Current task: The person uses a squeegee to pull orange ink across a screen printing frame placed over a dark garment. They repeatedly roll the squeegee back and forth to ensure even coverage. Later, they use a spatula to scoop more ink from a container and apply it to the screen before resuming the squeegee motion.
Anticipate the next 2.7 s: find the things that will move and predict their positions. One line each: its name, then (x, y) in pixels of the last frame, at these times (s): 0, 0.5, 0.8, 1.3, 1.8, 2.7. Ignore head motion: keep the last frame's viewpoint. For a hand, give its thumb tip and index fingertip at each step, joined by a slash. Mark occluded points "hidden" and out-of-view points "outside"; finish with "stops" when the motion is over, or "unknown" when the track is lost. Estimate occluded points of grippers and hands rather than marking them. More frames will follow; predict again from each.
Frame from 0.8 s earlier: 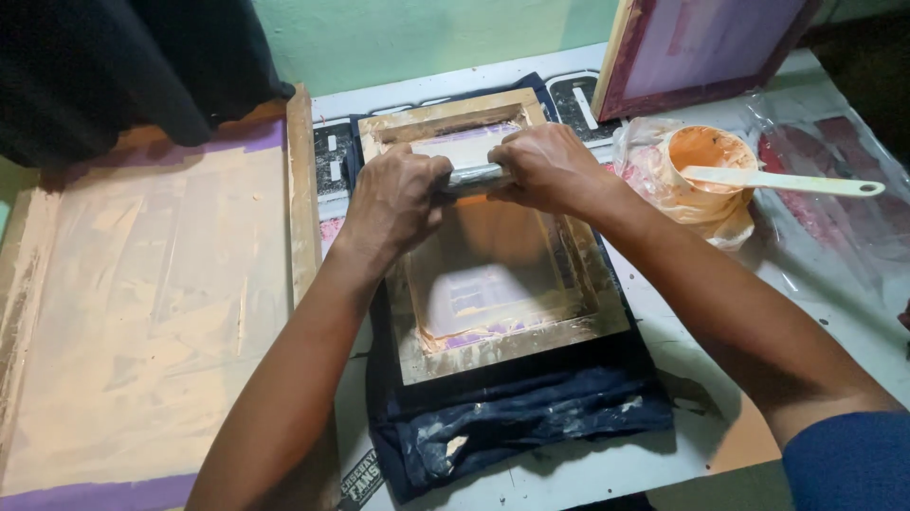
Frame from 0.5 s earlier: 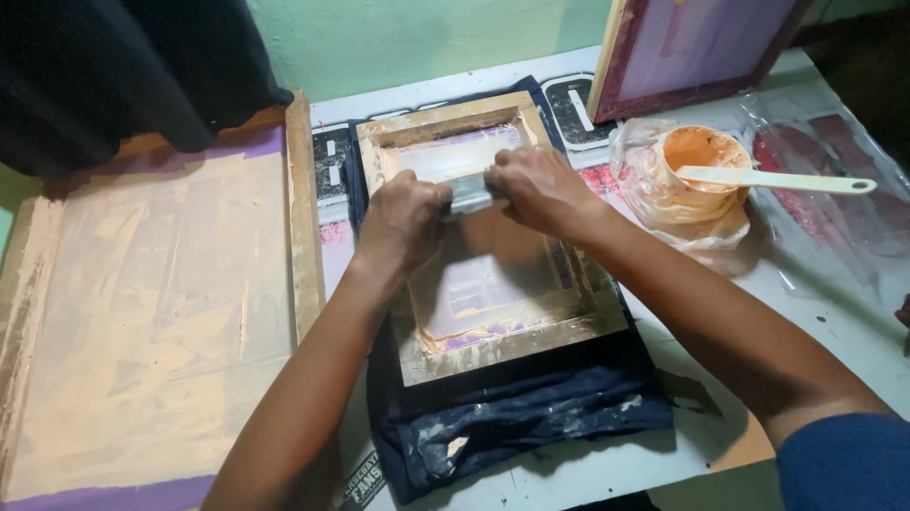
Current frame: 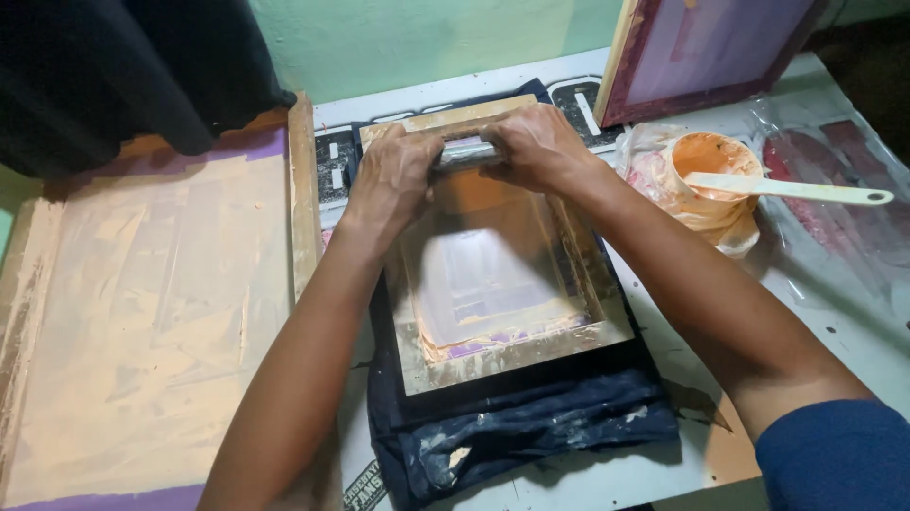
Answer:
metal-handled squeegee: (466, 153) (478, 166) (483, 201) (470, 174) (475, 199) (481, 196)
left hand: (428, 185)/(434, 164) (434, 196)/(436, 186) (436, 229)/(442, 212) (435, 197)/(437, 184) (436, 231)/(438, 220) (434, 216)/(442, 208)
right hand: (491, 169)/(504, 152) (508, 173)/(514, 161) (521, 207)/(529, 198) (498, 185)/(510, 170) (515, 208)/(511, 194) (506, 204)/(517, 192)

